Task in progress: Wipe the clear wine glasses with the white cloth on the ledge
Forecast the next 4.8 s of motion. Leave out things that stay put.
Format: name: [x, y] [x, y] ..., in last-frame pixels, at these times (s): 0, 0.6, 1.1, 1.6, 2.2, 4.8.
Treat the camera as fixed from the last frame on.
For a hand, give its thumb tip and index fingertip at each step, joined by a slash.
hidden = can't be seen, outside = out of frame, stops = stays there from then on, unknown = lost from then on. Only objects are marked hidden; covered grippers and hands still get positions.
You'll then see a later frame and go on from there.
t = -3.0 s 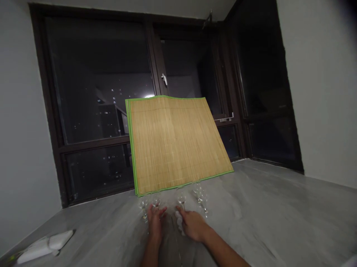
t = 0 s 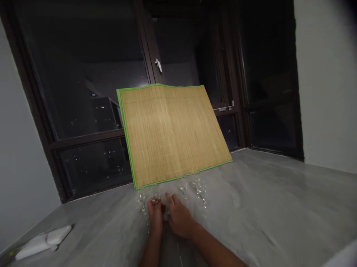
white cloth: [166, 214] [173, 217] [178, 200] [184, 194] [178, 205] [188, 205]
clear wine glass: hidden [156, 199] [169, 203] [173, 200] [171, 204] hidden
right hand: [171, 216]/[166, 194] [177, 220]/[176, 191] [183, 204]/[179, 184] [184, 197]/[185, 181] [178, 197]/[178, 185] [186, 200]/[194, 181]

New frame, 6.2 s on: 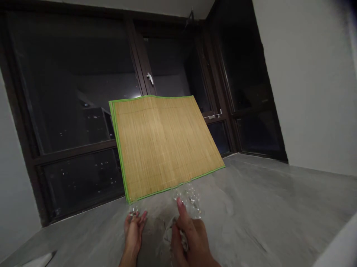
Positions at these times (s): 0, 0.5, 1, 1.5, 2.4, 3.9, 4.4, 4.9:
white cloth: [177, 239] [180, 214] [190, 209] [200, 211] [192, 216] [199, 222] [207, 215] [214, 210]
clear wine glass: [133, 214] [168, 217] [172, 220] [180, 225] [184, 214] hidden hidden [190, 216]
left hand: [140, 216]/[132, 213] [176, 219]/[176, 215] [179, 232]/[183, 226] [181, 233]/[185, 225] [193, 219]/[191, 213] unknown
right hand: [177, 227]/[182, 202] [180, 217]/[174, 207] [185, 218]/[182, 204] [198, 207]/[201, 193] [194, 225]/[195, 208] [197, 220]/[208, 187] unknown

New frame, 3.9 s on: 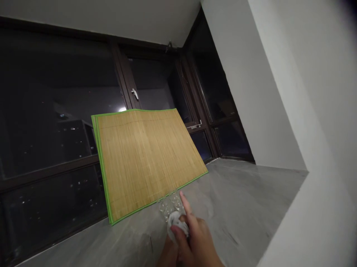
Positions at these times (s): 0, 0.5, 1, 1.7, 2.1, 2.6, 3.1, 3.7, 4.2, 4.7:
white cloth: [177, 225] [185, 218] [191, 213] [200, 223] [204, 224] [203, 223] [202, 224] stops
clear wine glass: hidden hidden [165, 210] [165, 210] [165, 210] [165, 210] [165, 210] [166, 209] [155, 226] [133, 239]

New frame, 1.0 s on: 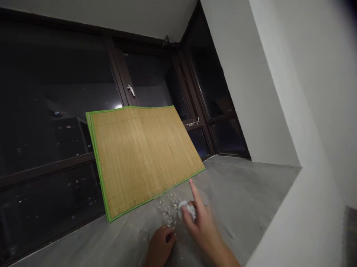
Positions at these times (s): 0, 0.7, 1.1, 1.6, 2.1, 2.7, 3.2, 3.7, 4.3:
white cloth: [187, 210] [197, 219] [200, 220] [199, 218] [199, 220] [199, 221] stops
clear wine glass: [162, 207] [162, 207] [162, 207] [162, 207] [162, 207] [164, 206] [152, 223] [130, 236] [115, 238]
left hand: [175, 234]/[176, 238] [173, 234]/[174, 231] [157, 229]/[160, 231] [162, 239]/[168, 229] [166, 238]/[174, 221] [172, 224]/[174, 214] outside/[165, 240] outside/[142, 253] outside/[122, 253]
right hand: [185, 208]/[193, 182] [197, 209]/[202, 193] [201, 205]/[208, 195] [201, 205]/[207, 194] [200, 205]/[205, 196] unknown

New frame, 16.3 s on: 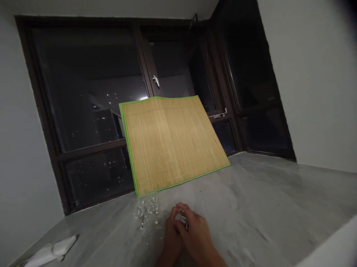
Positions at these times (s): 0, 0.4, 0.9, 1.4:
white cloth: [182, 220] [191, 212] [202, 208] [210, 209]
clear wine glass: [180, 215] [186, 213] [193, 212] [197, 213]
left hand: [185, 218]/[187, 210] [182, 217]/[184, 208] [184, 218]/[184, 217] [187, 217]/[187, 219]
right hand: [181, 220]/[175, 207] [191, 207]/[190, 200] [202, 202]/[202, 197] [212, 201]/[214, 198]

